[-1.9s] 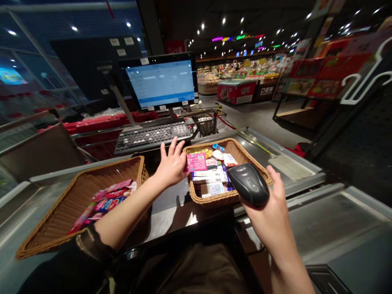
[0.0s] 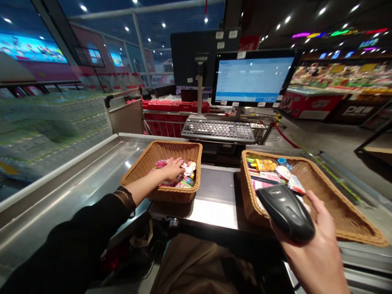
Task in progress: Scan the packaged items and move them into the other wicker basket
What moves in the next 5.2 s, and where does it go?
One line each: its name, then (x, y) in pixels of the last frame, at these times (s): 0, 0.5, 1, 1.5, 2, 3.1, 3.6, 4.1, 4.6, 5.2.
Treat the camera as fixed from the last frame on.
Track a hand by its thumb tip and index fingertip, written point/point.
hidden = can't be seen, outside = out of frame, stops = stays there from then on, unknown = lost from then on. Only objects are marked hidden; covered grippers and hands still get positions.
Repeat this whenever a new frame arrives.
black handheld barcode scanner: (286, 212) (287, 212) (282, 211) (233, 192) (227, 196) (242, 203) (247, 205) (379, 237) outside outside
small oblong pink candy pack: hidden hidden (186, 169) (198, 162) (198, 166) (211, 162) (216, 162) (271, 179) (303, 201) hidden
left hand: (175, 180)/(184, 175) (180, 176)/(186, 176) (180, 173)/(183, 167) (190, 165)/(193, 159) (191, 168)/(193, 163) (201, 164)/(203, 158) (205, 163)/(207, 158) (259, 179)/(264, 174) (296, 213)/(306, 210) (289, 208)/(294, 203)
right hand: (273, 218)/(281, 200) (273, 219)/(283, 203) (275, 218)/(281, 199) (239, 203)/(234, 188) (237, 209)/(230, 200) (253, 219)/(242, 196) (258, 222)/(248, 203) (359, 240)/(364, 225) outside outside

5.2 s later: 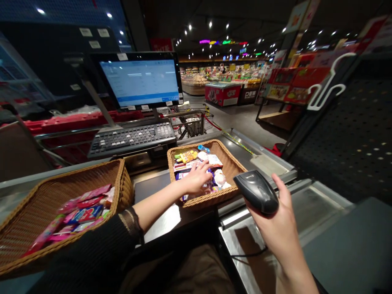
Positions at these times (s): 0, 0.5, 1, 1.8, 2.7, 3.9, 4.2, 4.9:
black handheld barcode scanner: (257, 192) (226, 191) (204, 191) (179, 191) (167, 199) (266, 193) (258, 191) (185, 202)
pink and yellow twin-cup snack: hidden (110, 193) (120, 191) (124, 172) (148, 176) (216, 161) (214, 169) (214, 169)
left hand: (208, 188)/(210, 182) (115, 183)/(115, 180) (120, 203)/(117, 191) (116, 182)/(114, 173) (136, 186)/(137, 177) (215, 171)/(217, 169) (213, 167)/(215, 164) (106, 196)/(108, 191)
right hand: (248, 199)/(249, 191) (217, 197)/(226, 177) (197, 203)/(201, 189) (176, 199)/(178, 183) (172, 207)/(167, 187) (257, 198)/(261, 189) (249, 196)/(260, 179) (178, 209)/(185, 184)

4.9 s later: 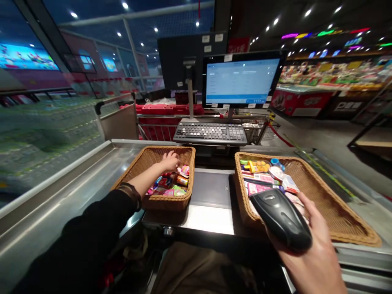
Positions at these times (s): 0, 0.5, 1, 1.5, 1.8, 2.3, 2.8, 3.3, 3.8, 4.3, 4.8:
black handheld barcode scanner: (281, 219) (268, 214) (271, 217) (269, 219) (268, 218) (269, 219) (265, 217) (231, 197) (236, 199) outside outside
pink and yellow twin-cup snack: hidden hidden hidden (185, 170) (183, 170) (184, 168) (189, 171) (208, 169) (213, 168) (273, 166) (296, 188)
right hand: (270, 222)/(281, 199) (260, 220)/(267, 193) (265, 221)/(271, 198) (264, 221)/(269, 197) (261, 224)/(262, 208) (263, 223)/(263, 210) (261, 224)/(261, 210) (240, 209)/(236, 187) (243, 211)/(240, 190) (377, 254)/(390, 242) outside

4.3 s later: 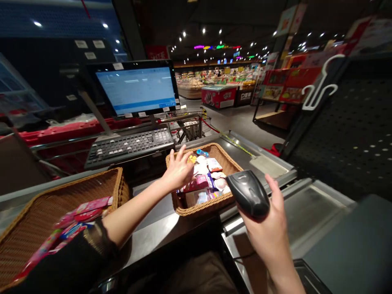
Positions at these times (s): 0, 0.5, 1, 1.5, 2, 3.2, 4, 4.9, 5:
black handheld barcode scanner: (248, 194) (278, 198) (271, 197) (220, 200) hidden (171, 209) (151, 218) (246, 195) (262, 191)
pink and yellow twin-cup snack: (192, 160) (218, 169) (216, 171) (216, 171) (216, 171) (216, 171) (216, 171) hidden hidden
pink and yellow twin-cup snack: hidden hidden hidden hidden hidden (105, 195) (132, 192) (214, 165) (216, 166)
left hand: (194, 177)/(193, 169) (224, 180)/(218, 174) (217, 173)/(215, 167) (115, 180)/(117, 177) (113, 209)/(119, 200) (95, 204)/(98, 195) (119, 204)/(123, 191) (216, 173)/(213, 171) (219, 172)/(217, 171)
right hand: (239, 200)/(244, 188) (267, 202)/(296, 180) (259, 202)/(284, 179) (212, 208)/(218, 193) unknown

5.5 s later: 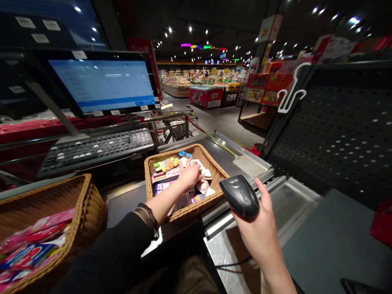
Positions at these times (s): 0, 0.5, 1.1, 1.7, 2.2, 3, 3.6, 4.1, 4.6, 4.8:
black handheld barcode scanner: (240, 196) (184, 207) (142, 227) (139, 229) (136, 228) (136, 222) (123, 222) (130, 223) (141, 218) (146, 217)
pink and white candy egg: hidden hidden (62, 226) (62, 226) (60, 230) (17, 204) (56, 206) (72, 204) (96, 194) (103, 189)
left hand: (201, 175)/(200, 170) (82, 187)/(83, 183) (89, 220)/(97, 206) (85, 224)/(82, 223) (92, 230)/(84, 226) (54, 205)/(57, 188) (89, 203)/(99, 182) (98, 201)/(108, 181) (110, 194)/(120, 176) (114, 192)/(124, 173)
right hand: (234, 203)/(234, 194) (177, 217)/(181, 199) (140, 238)/(138, 222) (138, 240)/(134, 223) (136, 239)/(133, 222) (137, 231)/(134, 216) (134, 228)/(122, 206) (144, 229)/(131, 207) (154, 226)/(141, 203) (157, 224)/(146, 203)

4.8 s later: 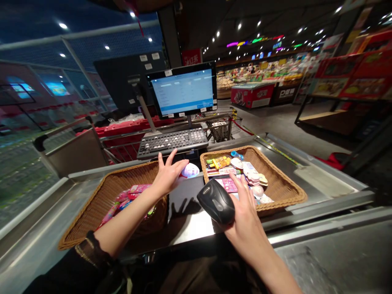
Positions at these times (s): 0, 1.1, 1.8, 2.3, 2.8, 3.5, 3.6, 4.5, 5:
black handheld barcode scanner: (216, 202) (213, 208) (205, 208) (206, 201) (198, 194) (315, 191) (325, 196) (337, 199) (227, 198)
pink and white candy egg: (189, 171) (184, 176) (183, 178) (183, 178) (183, 178) (250, 177) (264, 182) (273, 196) (273, 196)
left hand: (183, 176)/(190, 163) (179, 181)/(185, 168) (180, 183)/(185, 170) (180, 183)/(185, 169) (180, 183)/(185, 169) (248, 191)/(245, 177) (262, 194)/(258, 182) (237, 177)/(234, 169) (145, 198)/(148, 193)
right hand: (225, 211)/(216, 189) (221, 216)/(213, 197) (210, 216)/(203, 196) (211, 210)/(205, 193) (208, 204)/(201, 191) (298, 198)/(325, 171) (304, 201)/(332, 173) (311, 205)/(344, 182) (220, 209)/(229, 177)

